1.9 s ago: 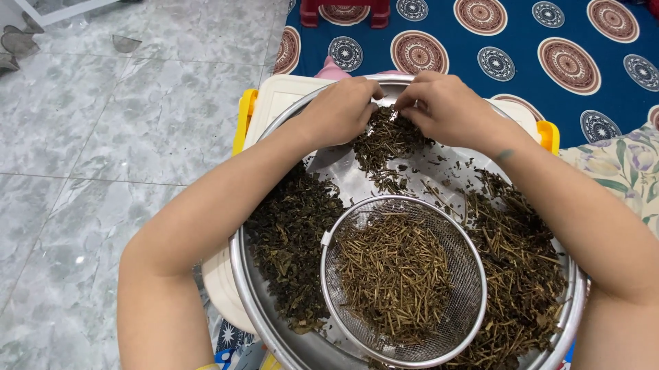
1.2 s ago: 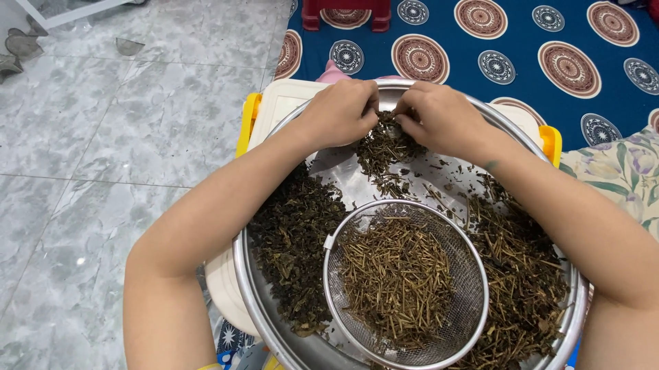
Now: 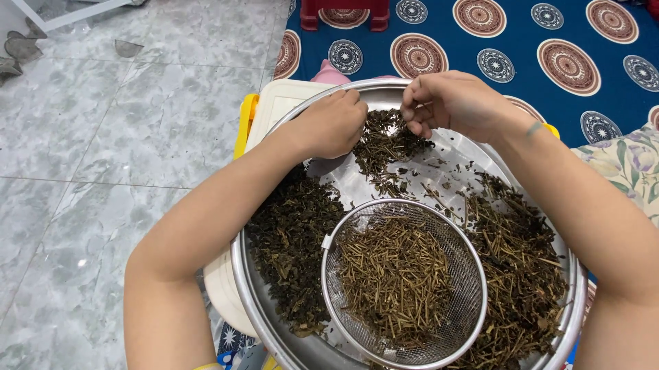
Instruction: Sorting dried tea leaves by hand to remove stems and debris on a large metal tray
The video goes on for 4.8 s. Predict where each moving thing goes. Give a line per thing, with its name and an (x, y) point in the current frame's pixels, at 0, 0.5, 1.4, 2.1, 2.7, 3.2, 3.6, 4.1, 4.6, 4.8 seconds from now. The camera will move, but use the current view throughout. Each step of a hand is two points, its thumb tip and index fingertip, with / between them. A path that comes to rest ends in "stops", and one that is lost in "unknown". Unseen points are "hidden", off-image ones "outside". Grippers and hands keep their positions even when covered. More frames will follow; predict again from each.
small handful of dark tea leaf bits: hidden hidden hidden (380, 121) (378, 119) (377, 116) (375, 119) (377, 121) (378, 120) (363, 111)
left hand: (355, 124)/(354, 121) (355, 140)/(355, 133) (378, 103)/(376, 109) (373, 71)/(395, 112) (364, 61)/(401, 116) (359, 58)/(394, 103) (360, 63)/(391, 106) (368, 67)/(398, 111) (376, 73)/(394, 109) (375, 81)/(383, 100)
right hand: (415, 90)/(406, 104) (409, 115)/(401, 133) (402, 129)/(403, 125) (389, 111)/(380, 105) (380, 133)/(370, 122) (411, 114)/(405, 112) (389, 122)/(380, 112) (388, 113)/(381, 107) (393, 99)/(385, 105) (400, 97)/(395, 101)

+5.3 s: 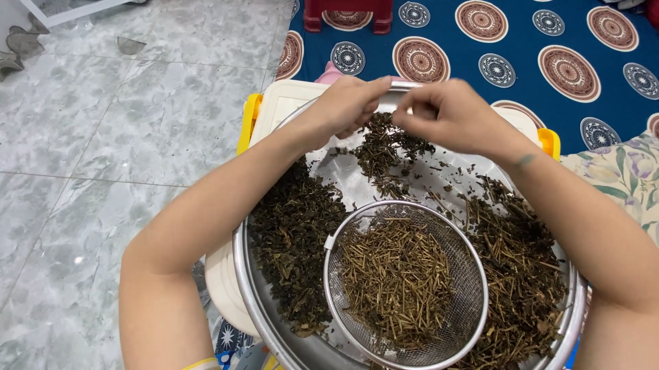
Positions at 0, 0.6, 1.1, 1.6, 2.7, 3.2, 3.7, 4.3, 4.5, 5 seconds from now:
left hand: (394, 78)/(363, 111) (374, 129)/(372, 128) (360, 93)/(365, 86) (371, 112)/(371, 115) (374, 125)/(374, 122) (381, 95)/(374, 105) (361, 99)/(368, 102) (378, 127)/(374, 122) (381, 110)/(376, 110) (366, 73)/(364, 96)
right hand: (402, 124)/(398, 123) (402, 139)/(403, 136) (393, 120)/(386, 117) (393, 113)/(391, 112) (410, 85)/(415, 104) (411, 135)/(406, 136) (418, 137)/(418, 135) (401, 126)/(401, 122) (402, 113)/(405, 111) (419, 83)/(417, 97)

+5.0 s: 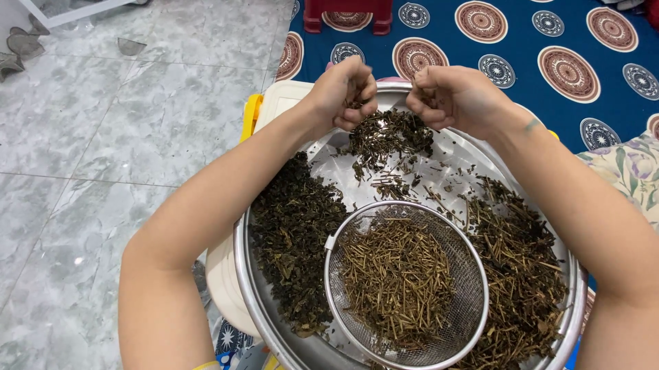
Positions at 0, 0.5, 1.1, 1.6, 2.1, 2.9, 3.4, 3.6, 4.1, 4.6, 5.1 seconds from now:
small bunch of brown tea stems: (431, 100) (437, 98) hidden hidden hidden hidden hidden (441, 88) (430, 109) hidden hidden
left hand: (366, 72)/(365, 94) (396, 97)/(384, 122) (390, 123)/(382, 127) (382, 119)/(388, 116) (390, 112)/(395, 111) (389, 103)/(394, 106) (383, 95)/(388, 111) (382, 107)/(378, 113) (373, 118)/(379, 112) (377, 125)/(373, 119) (384, 95)/(380, 102)
right hand: (419, 82)/(417, 95) (432, 81)/(427, 86) (409, 143)/(406, 136) (409, 123)/(406, 120) (406, 113)/(399, 119) (393, 118)/(395, 107) (408, 90)/(408, 107) (436, 71)/(427, 88) (417, 96)/(403, 97) stops

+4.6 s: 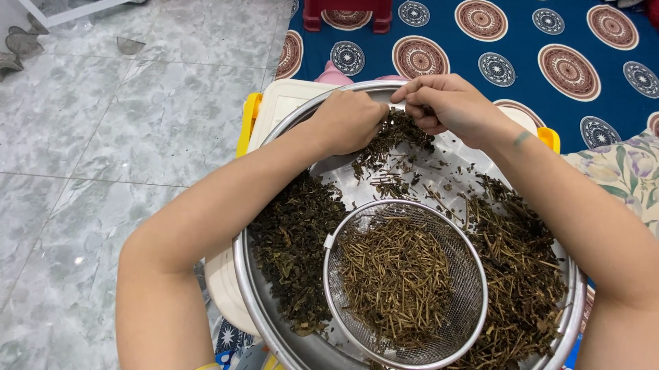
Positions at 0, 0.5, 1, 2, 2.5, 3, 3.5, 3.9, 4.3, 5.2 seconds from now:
small bunch of brown tea stems: hidden hidden hidden hidden (438, 101) (440, 100) (442, 100) (443, 99) (451, 89) (442, 101)
left hand: (375, 125)/(371, 119) (382, 94)/(378, 101) (368, 92)/(374, 97) (377, 118)/(386, 122) (396, 155)/(393, 150) (392, 130)/(387, 121) (382, 73)/(359, 96) (395, 93)/(395, 110) (391, 143)/(392, 141) (379, 96)/(377, 108)
right hand: (414, 98)/(399, 100) (417, 96)/(399, 99) (413, 139)/(407, 139) (404, 133)/(414, 136) (419, 88)/(431, 100) (411, 79)/(401, 91) (424, 65)/(446, 91) (417, 69)/(409, 81) (435, 58)/(425, 64) (415, 74)/(404, 83)

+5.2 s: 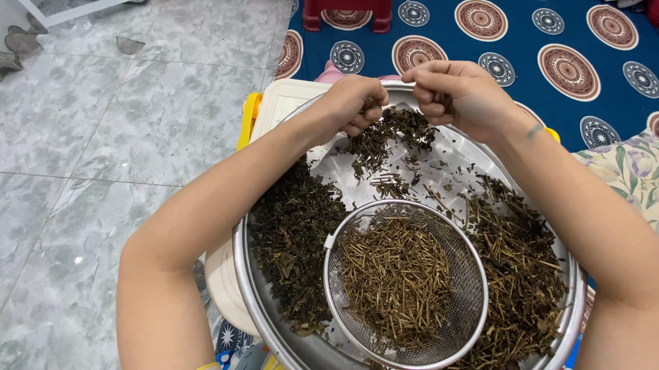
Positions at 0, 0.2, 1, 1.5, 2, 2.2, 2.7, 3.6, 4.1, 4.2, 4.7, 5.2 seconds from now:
left hand: (380, 96)/(378, 108) (372, 93)/(381, 101) (379, 113)/(383, 114) (377, 107)/(382, 106) (392, 102)/(395, 107) (389, 89)/(389, 95) (382, 105)/(376, 114) (378, 110)/(373, 112) (372, 116)/(365, 118) (374, 116)/(366, 117) (366, 90)/(368, 108) (344, 125)/(341, 122)
right hand: (416, 73)/(405, 83) (402, 111)/(405, 118) (401, 135)/(397, 130) (400, 126)/(405, 122) (400, 114)/(403, 114) (399, 99)/(401, 103) (399, 117)/(392, 114) (395, 120)/(388, 113) (403, 107)/(401, 106) (407, 97)/(403, 103) (429, 75)/(438, 89) (428, 83)/(421, 91)

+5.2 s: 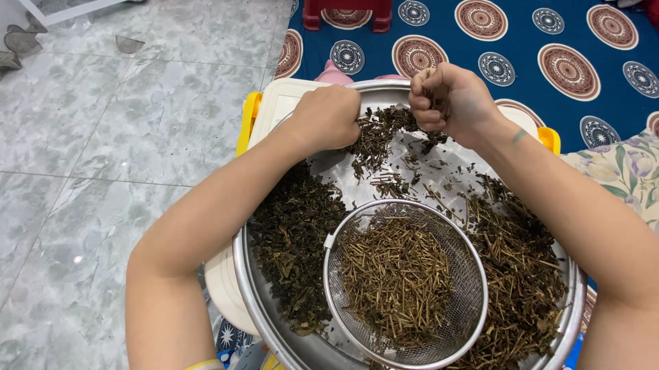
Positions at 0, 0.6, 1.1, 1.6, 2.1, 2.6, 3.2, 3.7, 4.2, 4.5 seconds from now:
small pile of mixed tea leaves and stems: (384, 134) (384, 134) (384, 134) (384, 134) (384, 134) (388, 135) (396, 126) (387, 123) (400, 119) (400, 119)
left hand: (344, 125)/(341, 122) (364, 115)/(359, 114) (375, 109)/(377, 112) (370, 118)/(373, 113) (382, 118)/(380, 114) (353, 61)/(358, 69) (364, 26)/(338, 71) (340, 145)/(334, 141) (362, 127)/(356, 135) (363, 124)/(368, 124)
right hand: (428, 83)/(421, 91) (415, 89)/(404, 97) (392, 105)/(390, 102) (410, 114)/(411, 108) (404, 108)/(400, 103) (368, 180)/(360, 153) (356, 181)/(348, 147) (389, 113)/(388, 102) (395, 149)/(390, 147) (397, 169)/(397, 166)

